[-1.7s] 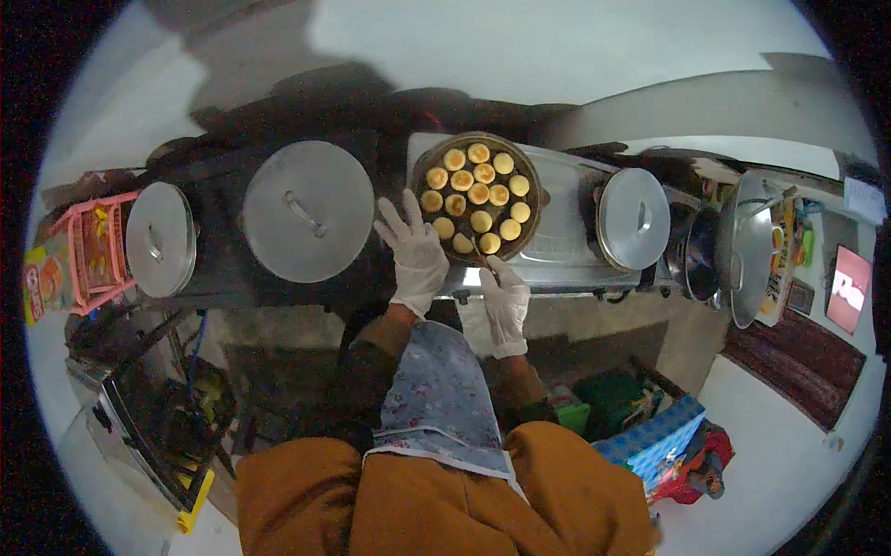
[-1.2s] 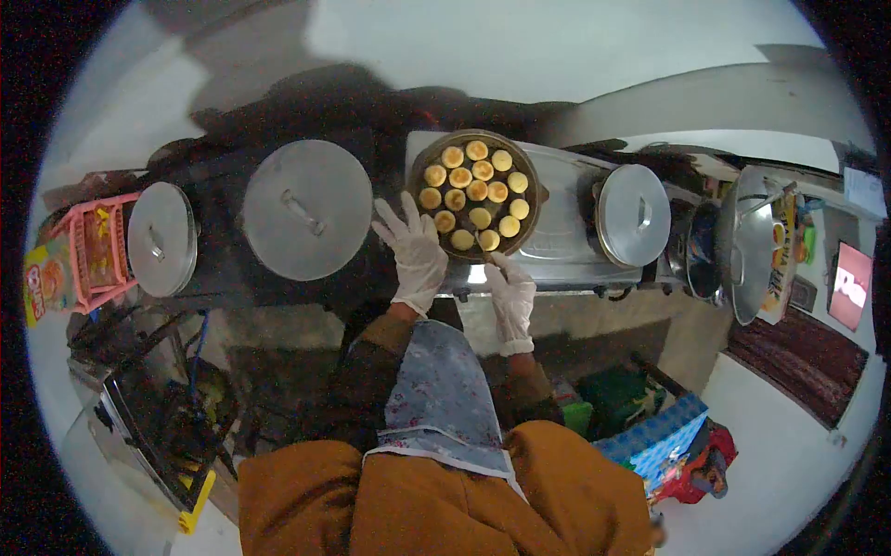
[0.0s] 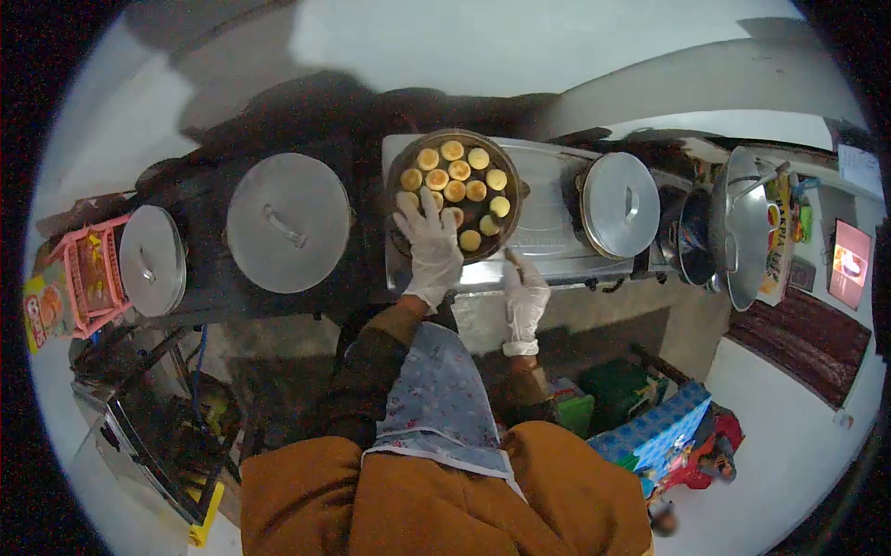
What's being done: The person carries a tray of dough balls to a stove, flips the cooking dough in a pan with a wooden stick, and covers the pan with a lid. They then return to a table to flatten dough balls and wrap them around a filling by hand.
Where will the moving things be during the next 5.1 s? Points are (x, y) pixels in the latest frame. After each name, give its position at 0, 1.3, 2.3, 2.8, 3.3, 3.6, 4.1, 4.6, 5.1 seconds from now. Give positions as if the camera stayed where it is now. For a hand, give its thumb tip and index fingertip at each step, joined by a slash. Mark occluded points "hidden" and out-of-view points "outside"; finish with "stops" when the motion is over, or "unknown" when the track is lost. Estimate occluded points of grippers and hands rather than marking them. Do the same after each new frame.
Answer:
thin flipping stick: (501, 243) (523, 210) (506, 183) (515, 210) (510, 244) (505, 242) (494, 255) (483, 259) (476, 257)
left hand: (451, 236)/(445, 211) (489, 180)/(483, 165) (472, 178)/(466, 158) (460, 210)/(457, 195) (476, 233)/(471, 214) (460, 233)/(455, 210) (461, 242)/(457, 221) (434, 239)/(430, 234) (420, 240)/(417, 226)
right hand: (507, 264)/(509, 253) (522, 223)/(525, 214) (514, 202)/(517, 193) (519, 227)/(523, 217) (518, 269)/(519, 258) (515, 269)/(516, 257) (502, 276)/(504, 263) (491, 281)/(492, 268) (483, 283)/(488, 267)

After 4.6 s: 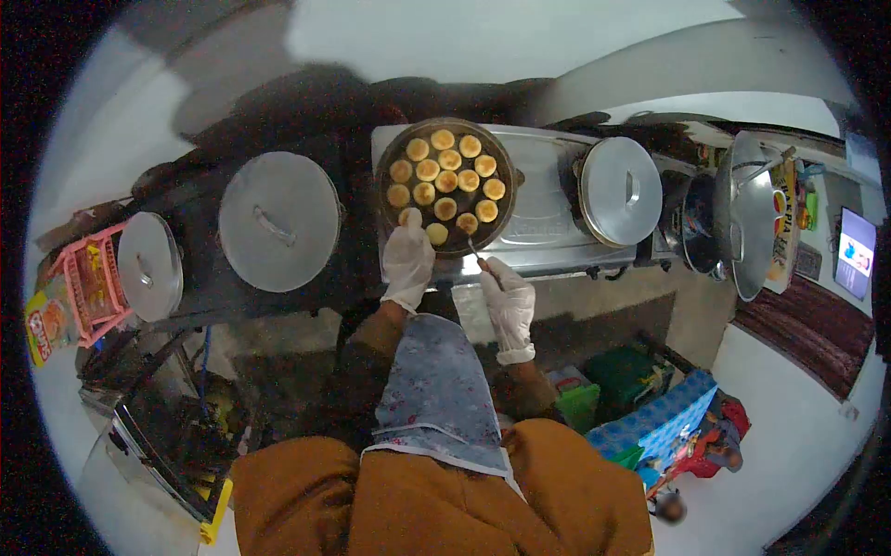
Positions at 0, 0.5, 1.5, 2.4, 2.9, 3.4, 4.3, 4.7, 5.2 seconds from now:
thin flipping stick: (475, 252) (468, 250) (485, 216) (473, 203) (482, 210) (453, 218) (449, 208) (427, 216) (438, 221)
left hand: (424, 232)/(420, 227) (409, 234)/(406, 219) (448, 221)/(429, 196) (450, 208)/(433, 185) (416, 210)/(408, 186) (418, 218)/(406, 176) (379, 210)/(363, 179) (365, 223)/(349, 193) (380, 225)/(366, 193)
right hand: (484, 274)/(485, 260) (475, 276)/(480, 259) (489, 232)/(498, 217) (476, 220)/(481, 206) (488, 228)/(494, 210) (458, 236)/(464, 219) (450, 225)/(458, 212) (427, 230)/(434, 215) (444, 235)/(450, 220)

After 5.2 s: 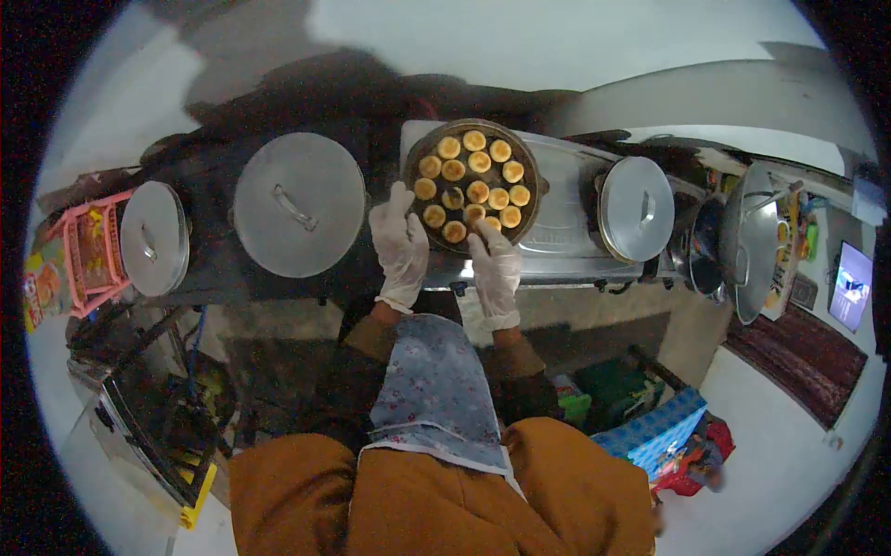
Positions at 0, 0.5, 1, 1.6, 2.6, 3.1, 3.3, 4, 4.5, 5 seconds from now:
thin flipping stick: (466, 221) (484, 192) (543, 204) (518, 187) (508, 226) (524, 238) (523, 231) (497, 231) (503, 249) (497, 252)
left hand: (411, 219)/(401, 185) (461, 187)/(440, 150) (477, 188)/(478, 162) (459, 224)/(460, 203) (453, 227)/(449, 186) (469, 206)/(465, 168) (475, 202)/(474, 163) (423, 245)/(420, 217) (450, 245)/(449, 214) (457, 246)/(451, 217)
right hand: (472, 236)/(478, 221) (484, 210)/(492, 193) (533, 216)/(542, 202) (520, 207)/(527, 194) (512, 246)/(519, 228) (528, 255)/(532, 243) (526, 245)/(531, 235) (503, 253)/(509, 236) (508, 270)/(513, 253) (502, 269)/(508, 253)

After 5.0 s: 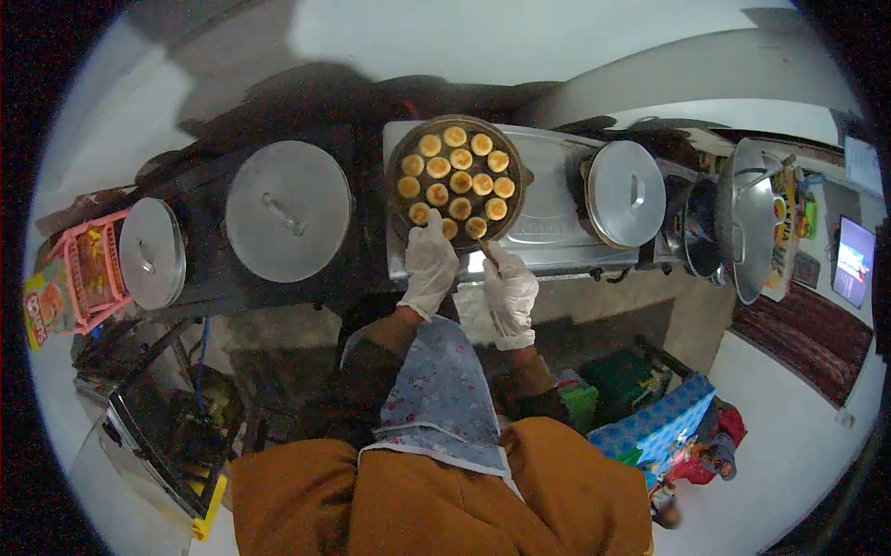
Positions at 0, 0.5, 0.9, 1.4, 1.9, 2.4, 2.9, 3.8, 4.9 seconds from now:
thin flipping stick: (482, 243) (510, 224) (508, 221) (485, 201) (465, 197) (478, 195) (481, 219) (463, 215) (507, 188)
left hand: (443, 241)/(435, 212) (447, 240)/(441, 211) (431, 236)/(430, 209) (424, 233)/(422, 208) (413, 233)/(406, 207) (404, 235)/(398, 211) (408, 239)/(402, 214) (413, 237)/(410, 211) (407, 242)/(404, 217)
right hand: (488, 260)/(493, 243) (516, 248)/(519, 229) (515, 239)/(516, 219) (496, 226)/(503, 209) (473, 217)/(476, 205) (482, 218)/(489, 205) (487, 242)/(495, 228) (467, 236)/(474, 223) (513, 210)/(519, 199)

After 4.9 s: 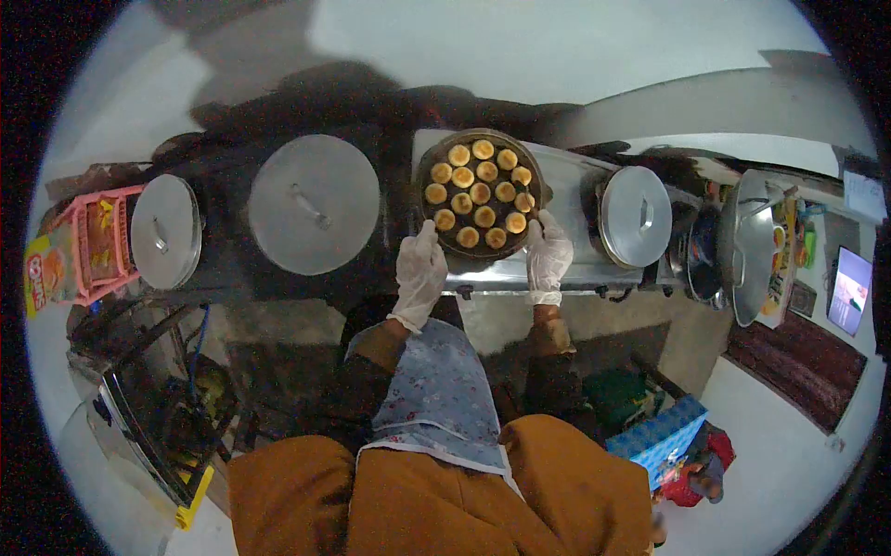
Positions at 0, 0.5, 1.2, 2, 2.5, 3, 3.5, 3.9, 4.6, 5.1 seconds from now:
thin flipping stick: (530, 203) (364, 210) hidden hidden hidden hidden hidden hidden hidden hidden
large round metal lid: (313, 204) (313, 204) (405, 191) (487, 194) (491, 196) (491, 196) (491, 196) (491, 196) (491, 196) hidden
left hand: (434, 245)/(434, 221) (350, 324)/(346, 304) (268, 348)/(261, 335) (300, 350)/(293, 339) (342, 344)/(335, 323) (385, 391)/(402, 362) (465, 478)/(477, 469) outside outside outside
right hand: (534, 223)/(540, 213) (366, 226)/(369, 205) (401, 204)/(416, 183) (482, 198)/(502, 198) (365, 255)/(366, 236) (366, 287)/(371, 273) (405, 330)/(408, 318) (483, 416)/(484, 408) (502, 467)/(500, 461) (518, 466)/(514, 460)

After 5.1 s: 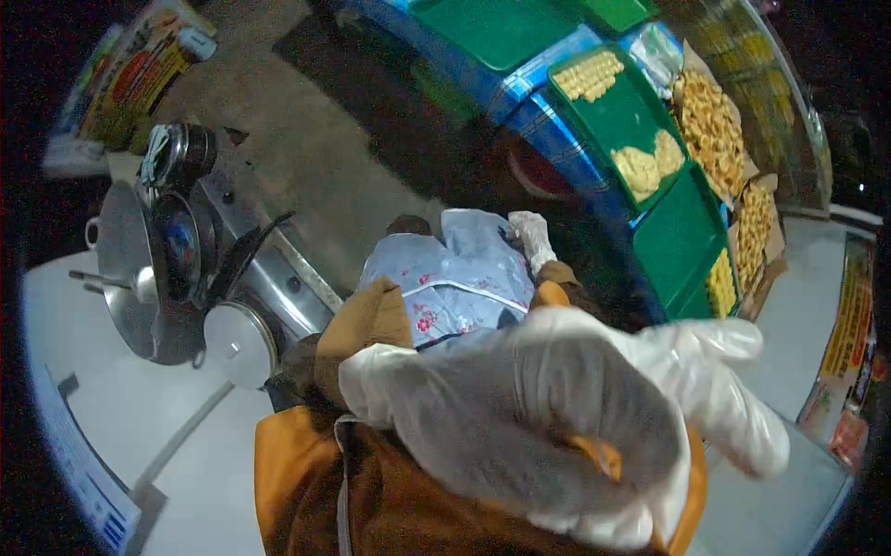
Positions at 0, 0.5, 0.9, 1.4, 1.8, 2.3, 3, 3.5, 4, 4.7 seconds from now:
pale raw dough ball: hidden hidden hidden hidden (607, 85) (632, 117) stops
left hand: (592, 550)/(602, 534) outside (758, 156)/(756, 266) (685, 125)/(683, 126) (600, 84)/(587, 84) (614, 104)/(623, 96) (599, 92)/(613, 87) (623, 123)/(642, 103) (629, 126)/(641, 110) (630, 132)/(647, 110)
right hand: (510, 217)/(507, 217) (510, 220)/(508, 220) (554, 220)/(554, 214) (616, 111)/(610, 107) (606, 80)/(610, 83) (648, 123)/(653, 125) (647, 90)/(655, 69) (638, 128)/(640, 109) (646, 132)/(648, 118) (703, 292)/(701, 292)

